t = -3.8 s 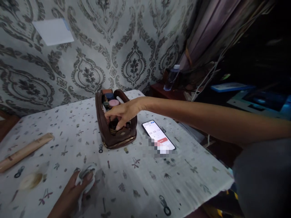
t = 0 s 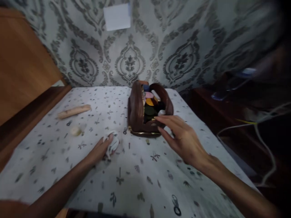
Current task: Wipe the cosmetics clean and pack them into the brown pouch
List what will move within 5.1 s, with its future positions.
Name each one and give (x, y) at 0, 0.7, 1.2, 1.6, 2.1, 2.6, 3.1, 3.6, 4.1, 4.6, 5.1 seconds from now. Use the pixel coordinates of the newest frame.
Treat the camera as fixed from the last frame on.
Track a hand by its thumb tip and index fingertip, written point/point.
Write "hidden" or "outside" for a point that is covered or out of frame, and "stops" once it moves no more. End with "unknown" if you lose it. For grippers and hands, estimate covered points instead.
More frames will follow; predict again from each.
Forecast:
white wipe: (113, 143) (80, 131) (118, 144) (104, 131) (117, 140) (109, 144) (107, 147) (111, 152) (110, 156) (111, 145) (111, 145)
small jar with yellow lid: (76, 130) hidden hidden (119, 133) (120, 139) (115, 141) (113, 144) (118, 139) (121, 137) stops
left hand: (112, 134)/(114, 145) (78, 133)/(79, 131) (120, 146)/(123, 138) (106, 133)/(105, 121) (115, 141)/(122, 134) (114, 135)/(113, 140) (113, 134)/(111, 142) (118, 144)/(116, 156) (119, 143)/(113, 159) (114, 141)/(115, 137) (113, 138)/(116, 138)
right hand: (159, 128)/(152, 120) (101, 156)/(102, 154) (118, 143)/(117, 142) (117, 145)/(121, 135) (112, 150)/(118, 142) (110, 151)/(115, 138) (108, 158)/(114, 142) (115, 149)/(118, 138) (117, 146)/(119, 136) (117, 148)/(116, 136) (115, 147)/(120, 135)

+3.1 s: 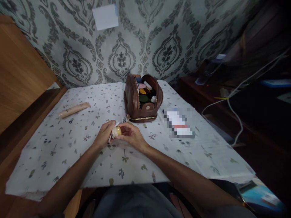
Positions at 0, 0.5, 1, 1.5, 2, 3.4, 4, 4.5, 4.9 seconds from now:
white wipe: (112, 132) (117, 135) (117, 138) (116, 131) (116, 130) (118, 129) (118, 130) (115, 134) (119, 134)
small jar with yellow lid: (117, 131) (121, 127) (123, 125) (123, 127) (124, 126) (124, 131) (127, 127) (125, 132) (155, 94)
left hand: (117, 120)/(116, 128) (122, 127)/(121, 139) (123, 127)/(119, 141) (118, 126)/(118, 124) (117, 124)/(119, 124) (120, 129)/(122, 125) (122, 130)/(119, 135) (116, 125)/(116, 132) (122, 126)/(122, 131)
right hand: (116, 139)/(118, 127) (120, 132)/(121, 124) (122, 130)/(122, 122) (122, 132)/(119, 123) (119, 131)/(122, 122) (121, 133)/(122, 129) (124, 131)/(129, 126) (123, 138)/(124, 130) (155, 97)/(154, 89)

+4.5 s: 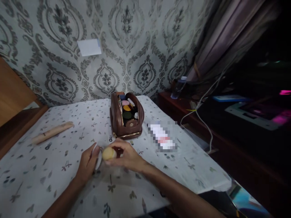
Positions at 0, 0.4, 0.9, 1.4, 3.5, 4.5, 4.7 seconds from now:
white wipe: (98, 158) (103, 156) (103, 155) (105, 155) (112, 121) (102, 128) (84, 132)
small jar with yellow lid: (109, 154) (136, 111) (127, 116) (125, 118) hidden (124, 119) (124, 119)
left hand: (99, 147)/(99, 155) (106, 147)/(106, 152) (103, 149)/(107, 149) (106, 148)/(106, 155) (119, 117)/(115, 116) (108, 123)/(107, 124) (86, 131)/(84, 133)
right hand: (105, 164)/(107, 153) (134, 115)/(133, 108) (128, 119)/(129, 116) (126, 122)/(128, 117) (124, 118)/(127, 117) (136, 118)/(132, 119) (126, 140)/(123, 142)

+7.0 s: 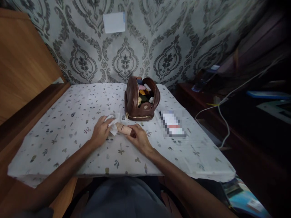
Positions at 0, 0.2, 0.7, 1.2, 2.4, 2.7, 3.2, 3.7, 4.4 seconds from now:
white wipe: (112, 125) (132, 130) (119, 124) (111, 118) (124, 128) (127, 129) (108, 123) (100, 126) (126, 136)
peach cosmetic tube: (122, 128) (115, 125) (120, 129) (117, 127) (114, 125) (113, 125) (116, 129) (113, 132) (108, 132)
left hand: (111, 124)/(115, 119) (125, 134)/(131, 128) (116, 129)/(121, 122) (106, 122)/(111, 118) (117, 129)/(124, 124) (121, 133)/(129, 126) (105, 127)/(110, 120) (95, 130)/(98, 122) (118, 141)/(125, 132)
right hand: (127, 135)/(126, 128) (128, 135)/(128, 134) (127, 136)/(126, 129) (128, 135)/(126, 127) (126, 134)/(128, 128) (126, 134)/(128, 127) (127, 137)/(126, 130) (124, 139)/(123, 133) (125, 140)/(128, 140)

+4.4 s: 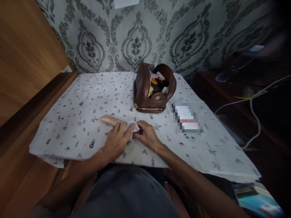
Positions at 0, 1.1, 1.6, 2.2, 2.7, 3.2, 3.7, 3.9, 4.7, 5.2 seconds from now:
white wipe: (134, 128) (133, 128) (109, 117) (108, 118) (122, 126) (96, 125) (127, 128) (104, 121) (129, 129) (98, 132)
peach cosmetic tube: (115, 122) (115, 124) (118, 125) (119, 124) (112, 124) (114, 128) (108, 127) (114, 129) (107, 130) (112, 133)
left hand: (126, 133)/(133, 123) (124, 133)/(132, 124) (102, 124)/(106, 115) (101, 126)/(107, 115) (116, 128)/(121, 119) (92, 132)/(96, 122) (118, 133)/(124, 124) (97, 128)/(102, 120) (130, 135)/(127, 124) (100, 134)/(100, 131)
right hand: (132, 131)/(136, 131) (132, 133)/(133, 130) (131, 134)/(131, 128) (128, 127)/(130, 126) (128, 131)/(129, 126) (127, 134)/(125, 127) (127, 134)/(128, 131) (126, 135)/(126, 130) (128, 133)/(128, 130) (128, 134)/(125, 129)

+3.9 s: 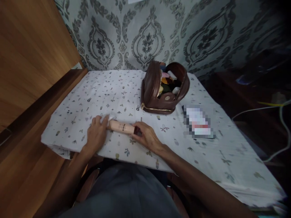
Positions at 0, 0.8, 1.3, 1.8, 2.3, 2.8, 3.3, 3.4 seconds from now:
white wipe: (110, 119) (135, 128) (103, 128) (119, 127) (112, 110) (130, 106) (118, 113) (127, 108)
peach cosmetic tube: (119, 127) (113, 127) (118, 130) (132, 117) (139, 123) (130, 122) (136, 121) (131, 124)
left hand: (103, 125)/(108, 117) (135, 135)/(133, 123) (105, 131)/(105, 128) (118, 128)/(118, 123) (110, 109)/(117, 111) (129, 109)/(120, 114) (113, 102)/(118, 101) (120, 107)/(124, 98)
right hand: (131, 135)/(131, 129) (134, 133)/(134, 130) (134, 133)/(131, 128) (131, 117)/(128, 115) (135, 116)/(132, 116) (123, 128)/(125, 122) (137, 102)/(130, 106) (132, 104)/(127, 107)

